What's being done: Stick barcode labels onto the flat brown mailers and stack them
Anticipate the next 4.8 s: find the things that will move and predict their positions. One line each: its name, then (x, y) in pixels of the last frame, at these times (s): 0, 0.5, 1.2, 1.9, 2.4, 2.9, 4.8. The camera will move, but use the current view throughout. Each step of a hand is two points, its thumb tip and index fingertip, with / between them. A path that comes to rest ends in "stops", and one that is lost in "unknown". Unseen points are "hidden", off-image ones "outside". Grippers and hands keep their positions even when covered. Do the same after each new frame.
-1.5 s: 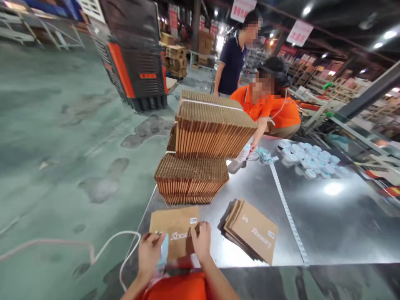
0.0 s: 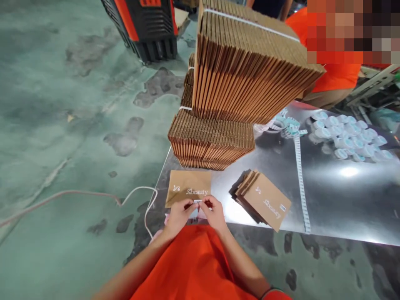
flat brown mailer: (189, 188) (189, 188) (189, 188) (195, 193) (267, 199) (269, 203) (269, 203)
strip of barcode labels: (194, 210) (185, 207) (185, 207) (183, 207) (200, 211) (196, 210) (180, 206)
left hand: (197, 204)/(194, 211) (189, 198)/(187, 202) (188, 198)/(186, 203) (185, 196)/(183, 201) (202, 205)/(204, 202) (198, 202)/(197, 204) (181, 195)/(180, 200)
right hand: (200, 203)/(200, 205) (208, 180)/(207, 183) (204, 181)/(208, 183) (211, 192)/(217, 190) (271, 200)/(274, 201) (201, 202)/(200, 201) unknown

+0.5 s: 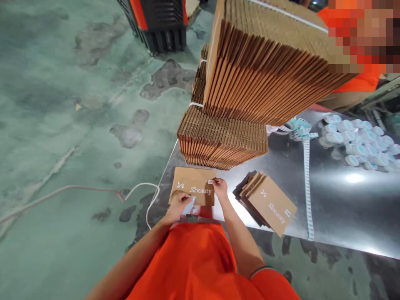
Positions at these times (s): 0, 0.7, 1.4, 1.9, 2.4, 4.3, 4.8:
flat brown mailer: (193, 186) (193, 186) (200, 192) (273, 204) (274, 207) stops
flat brown mailer: hidden hidden hidden (196, 188) (196, 188) (195, 187) (225, 201)
strip of barcode labels: (189, 206) (189, 206) (188, 206) (206, 213) (201, 212) (184, 204) (192, 212)
left hand: (193, 197)/(191, 201) (192, 197)/(190, 202) (190, 195)/(188, 200) (207, 206)/(210, 204) (203, 204)/(202, 205) (186, 194)/(184, 198) (194, 201)/(194, 200)
right hand: (213, 180)/(212, 183) (209, 180)/(213, 183) (216, 193)/(222, 191) (278, 206)/(281, 206) (206, 204)/(205, 202) unknown

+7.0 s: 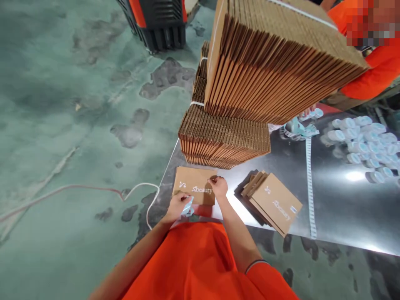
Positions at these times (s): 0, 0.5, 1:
flat brown mailer: (194, 186) (194, 187) (276, 205)
strip of barcode labels: (188, 207) (182, 203) (202, 209)
left hand: (191, 197)/(191, 199) (186, 190)/(184, 194) (203, 202)/(205, 201)
right hand: (210, 179)/(214, 182) (214, 185)/(214, 185) (284, 213)/(289, 215)

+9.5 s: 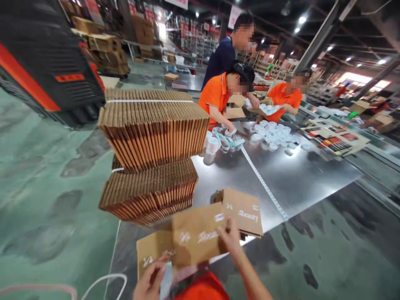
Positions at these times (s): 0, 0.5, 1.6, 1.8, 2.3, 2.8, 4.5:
flat brown mailer: (199, 234) (240, 209) (240, 209) (240, 209) (240, 209) (240, 209) hidden
flat brown mailer: (157, 253) (157, 253) (157, 253) (157, 253) (157, 253) (157, 253) (236, 218)
strip of barcode labels: (166, 281) (173, 270) (164, 274) (164, 273) (155, 287) (155, 286) (169, 279)
left hand: (163, 267)/(166, 270) (170, 260)/(175, 256) (165, 262)/(166, 263) (163, 261)/(162, 273) (157, 267)/(160, 272) (156, 269)/(159, 272) (176, 257)/(175, 259)
right hand: (220, 228)/(224, 223) (200, 232)/(200, 229) (169, 259)/(169, 261) (166, 260)/(168, 260) (179, 227)/(182, 232) (180, 229)/(181, 232) (250, 215)/(253, 215)

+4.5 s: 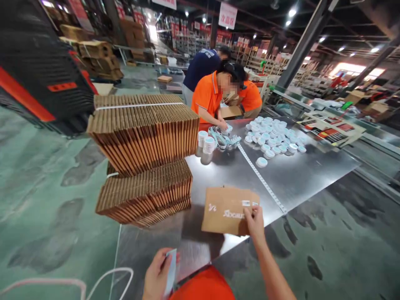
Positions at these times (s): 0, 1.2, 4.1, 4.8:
flat brown mailer: (230, 211) (239, 204) stops
strip of barcode labels: (169, 272) (123, 276) outside hidden
strapped bundle of brown mailers: (147, 133) (147, 133) (171, 235) (160, 266)
left hand: (175, 251)/(174, 254) (120, 252)/(126, 251) outside outside
right hand: (245, 208)/(248, 208) (169, 229)/(170, 228) (197, 259)/(188, 270) unknown

